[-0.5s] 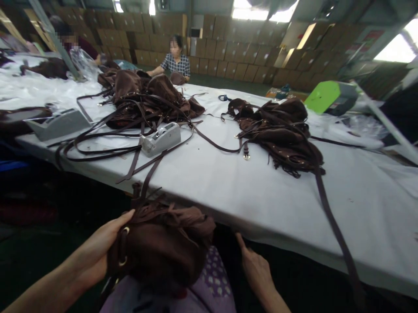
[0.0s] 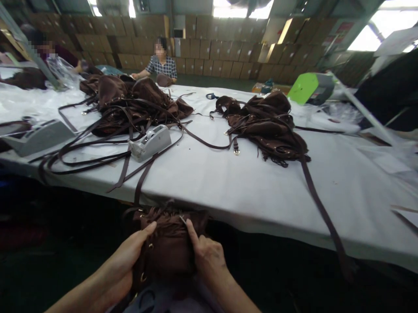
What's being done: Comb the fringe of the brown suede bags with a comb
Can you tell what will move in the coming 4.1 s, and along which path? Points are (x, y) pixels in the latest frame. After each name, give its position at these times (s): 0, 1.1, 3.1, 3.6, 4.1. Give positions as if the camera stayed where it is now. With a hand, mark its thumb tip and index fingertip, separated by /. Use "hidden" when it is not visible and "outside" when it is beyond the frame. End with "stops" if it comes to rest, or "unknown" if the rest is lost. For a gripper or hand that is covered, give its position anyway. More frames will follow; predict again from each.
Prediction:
brown suede fringed bag: (168, 245) (154, 257) hidden hidden hidden
small white comb: (185, 222) (204, 234) (228, 232) (201, 251) (226, 236)
left hand: (162, 225)/(169, 226) (148, 247)/(152, 242) unknown
right hand: (201, 244)/(187, 220) (224, 252)/(209, 230) (238, 257)/(228, 233) (220, 260)/(204, 244) (236, 251)/(231, 233)

